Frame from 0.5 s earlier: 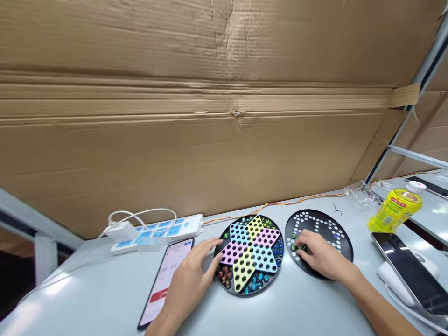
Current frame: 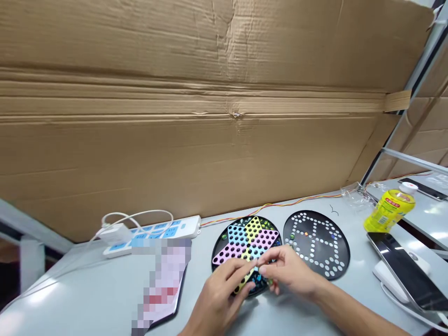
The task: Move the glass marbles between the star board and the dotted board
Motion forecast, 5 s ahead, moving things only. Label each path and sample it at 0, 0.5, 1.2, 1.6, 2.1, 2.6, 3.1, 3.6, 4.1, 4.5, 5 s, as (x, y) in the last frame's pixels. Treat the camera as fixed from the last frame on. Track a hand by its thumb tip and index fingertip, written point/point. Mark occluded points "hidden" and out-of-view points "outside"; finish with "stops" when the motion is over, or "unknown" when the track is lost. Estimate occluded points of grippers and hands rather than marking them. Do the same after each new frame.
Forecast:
handful of green marbles: (269, 278) (268, 278) (269, 275) (269, 273) (268, 276) (251, 263) (236, 251) (222, 241) stops
green glass marble: (292, 237) (292, 237) (292, 237) (292, 237) (292, 237) (292, 237) (292, 237) (292, 237) (292, 237) (292, 237) (275, 234)
left hand: (248, 279)/(258, 263) (220, 254)/(224, 245) (259, 283)/(265, 283) (231, 263)/(236, 259) (175, 258)/(182, 242) (252, 287)/(261, 272) (221, 253)/(224, 246) (199, 255)/(193, 239) (244, 277)/(247, 256) (252, 289)/(260, 273) (248, 282)/(256, 264)

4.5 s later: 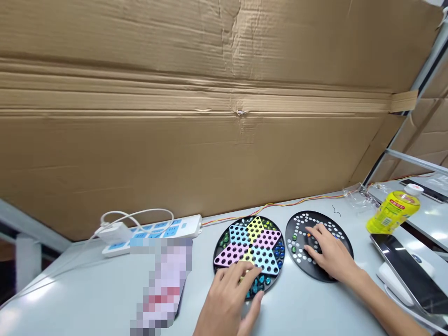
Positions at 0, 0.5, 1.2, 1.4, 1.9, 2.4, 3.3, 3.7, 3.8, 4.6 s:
green glass marble: (295, 237) (278, 234) (216, 251) hidden hidden hidden hidden hidden hidden hidden
orange glass marble: (309, 234) (309, 234) (309, 234) (309, 234) (309, 234) (309, 234) (306, 237) (302, 233) (293, 232) (220, 248)
left hand: (254, 290)/(262, 274) (251, 283)/(258, 265) (214, 255)/(219, 250) (211, 256)/(219, 251) (228, 260)/(232, 258) (248, 280)/(257, 272) (232, 268)/(241, 262) (227, 263)/(234, 258) (223, 261)/(230, 255) (204, 259)/(212, 250)
right hand: (308, 244)/(304, 233) (279, 241)/(275, 242) (257, 255)/(258, 252) (291, 248)/(289, 243) (296, 253)/(291, 253) (246, 282)/(248, 285) (307, 242)/(304, 240) (302, 232)/(300, 236) (294, 233)/(291, 236) (225, 249)/(222, 252)

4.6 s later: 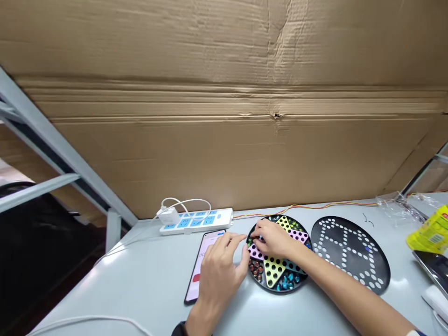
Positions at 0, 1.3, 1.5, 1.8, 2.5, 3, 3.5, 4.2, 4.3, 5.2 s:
black round dotted board: (349, 255) (351, 249) (356, 251) (340, 230) (279, 254) (277, 252) (276, 253) (277, 254) (277, 254) (285, 258)
left hand: (241, 245)/(247, 238) (265, 268)/(252, 234) (265, 267)/(253, 234) (264, 262)/(254, 230) (255, 242)/(249, 228) (253, 246)/(248, 232) (258, 254)/(250, 232) (263, 262)/(260, 236) (264, 262)/(260, 236) (260, 260)/(258, 233)
right hand: (255, 240)/(252, 243) (318, 261)/(316, 240) (334, 261)/(333, 266) (356, 238)/(351, 247) (306, 221)/(299, 223) (296, 217)/(291, 217) (287, 241)/(286, 222) (292, 264)/(288, 233) (292, 264)/(288, 233) (301, 235)/(307, 217)

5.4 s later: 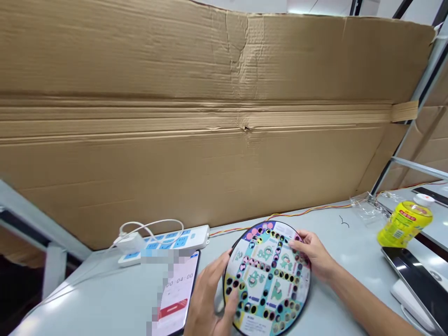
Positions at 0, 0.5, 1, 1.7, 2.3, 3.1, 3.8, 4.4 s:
black round dotted board: (267, 278) (329, 213) (323, 248) stops
blue glass marble: hidden hidden hidden (289, 269) (290, 266) (299, 232) stops
left hand: (230, 289)/(227, 258) (237, 284)/(240, 258) (238, 285)/(242, 260) (238, 284)/(243, 260) (237, 284)/(242, 261) (239, 284)/(243, 264) stops
right hand: (288, 242)/(289, 239) (328, 225)/(338, 232) (295, 270)/(289, 261) (290, 275)/(286, 271) (293, 266)/(288, 267) (292, 278)/(286, 270) (293, 278)/(287, 277) (292, 277)/(285, 278)

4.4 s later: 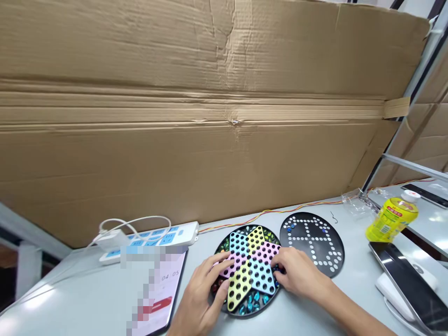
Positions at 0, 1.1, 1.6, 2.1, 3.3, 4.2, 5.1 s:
blue glass marble: hidden hidden (280, 274) (281, 253) (284, 243) stops
left hand: (227, 280)/(233, 261) (227, 280)/(233, 262) (226, 280)/(233, 263) (225, 281)/(232, 264) (232, 283)/(237, 277) (244, 303)/(249, 316) (247, 309)/(249, 309)
right hand: (281, 273)/(274, 274) (281, 284)/(274, 272) (280, 283)/(274, 271) (286, 258)/(279, 254) (250, 321)/(257, 307) unknown

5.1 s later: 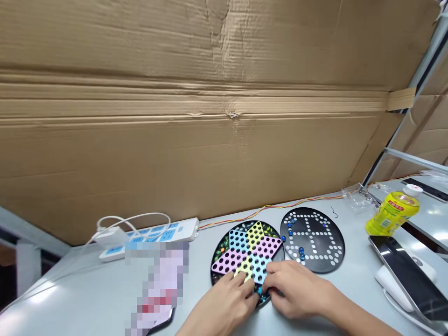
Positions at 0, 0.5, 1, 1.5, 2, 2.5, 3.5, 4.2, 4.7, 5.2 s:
handful of teal marbles: (262, 294) (264, 293) (265, 281) (271, 256) (299, 233) (293, 234) hidden (300, 234) stops
left hand: (248, 303)/(250, 303) (252, 294)/(251, 301) (241, 291)/(248, 295) (264, 260)/(267, 256) (248, 290)/(255, 306) (253, 286)/(254, 306) (252, 280)/(259, 286) (236, 305)/(256, 313) (242, 300)/(252, 302) (263, 272)/(276, 269)
right hand: (274, 294)/(269, 299) (273, 294)/(269, 300) (266, 287)/(261, 286) (270, 244)/(270, 260) (299, 234)/(297, 231) (290, 237)/(290, 233) (289, 232)/(290, 241) (279, 264)/(274, 260) (266, 306)/(265, 303) (264, 272)/(263, 283)

